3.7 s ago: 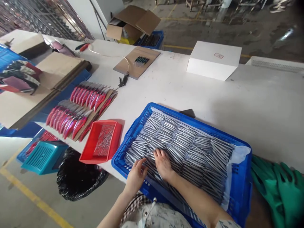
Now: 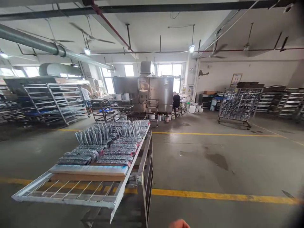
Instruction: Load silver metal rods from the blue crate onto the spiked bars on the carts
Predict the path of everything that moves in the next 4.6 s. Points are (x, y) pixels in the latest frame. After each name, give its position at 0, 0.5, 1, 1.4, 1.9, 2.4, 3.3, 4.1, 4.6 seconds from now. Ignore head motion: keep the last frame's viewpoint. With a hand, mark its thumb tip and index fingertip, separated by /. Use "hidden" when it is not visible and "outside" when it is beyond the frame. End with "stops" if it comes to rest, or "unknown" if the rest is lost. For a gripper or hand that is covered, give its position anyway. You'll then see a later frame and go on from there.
bunch of silver metal rods: hidden hidden hidden hidden hidden (129, 127) (126, 130) (125, 129) (123, 130)

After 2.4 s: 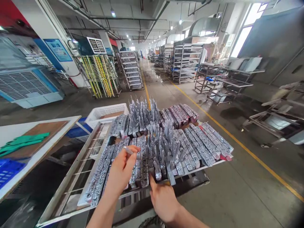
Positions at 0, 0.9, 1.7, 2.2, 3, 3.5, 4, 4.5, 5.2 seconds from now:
bunch of silver metal rods: (129, 151) (138, 144) (146, 137) (142, 136) (128, 200) (135, 200) (153, 204) (173, 208) (190, 186)
left hand: (135, 154)/(137, 152) (145, 146)/(142, 144) (149, 143)/(150, 142) (146, 141)/(145, 141) (133, 190)/(133, 187) (140, 193)/(142, 191) unknown
right hand: (155, 191)/(150, 173) (155, 193)/(150, 173) (157, 193)/(151, 174) (154, 193)/(151, 174) (138, 220)/(138, 196) (143, 218)/(143, 202) (181, 180)/(177, 177) (183, 158)/(180, 156) (181, 155)/(179, 156)

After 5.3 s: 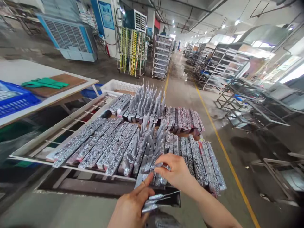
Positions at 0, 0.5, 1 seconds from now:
bunch of silver metal rods: (152, 203) (161, 203) (161, 201)

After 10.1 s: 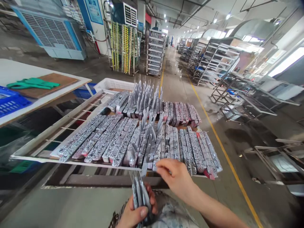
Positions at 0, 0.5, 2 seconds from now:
bunch of silver metal rods: (141, 198) (132, 200) (136, 199)
left hand: (145, 210)/(149, 193) (133, 217)/(140, 192) (135, 210)/(143, 188)
right hand: (158, 171)/(155, 170) (154, 149)/(153, 150) (162, 157)/(163, 157)

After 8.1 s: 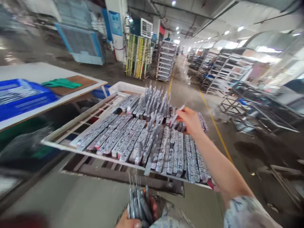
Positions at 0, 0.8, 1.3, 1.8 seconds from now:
bunch of silver metal rods: (140, 206) outside outside outside
silver metal rod: (177, 115) outside outside outside
left hand: (138, 226)/(148, 200) outside unknown
right hand: (177, 114)/(176, 115) outside outside outside

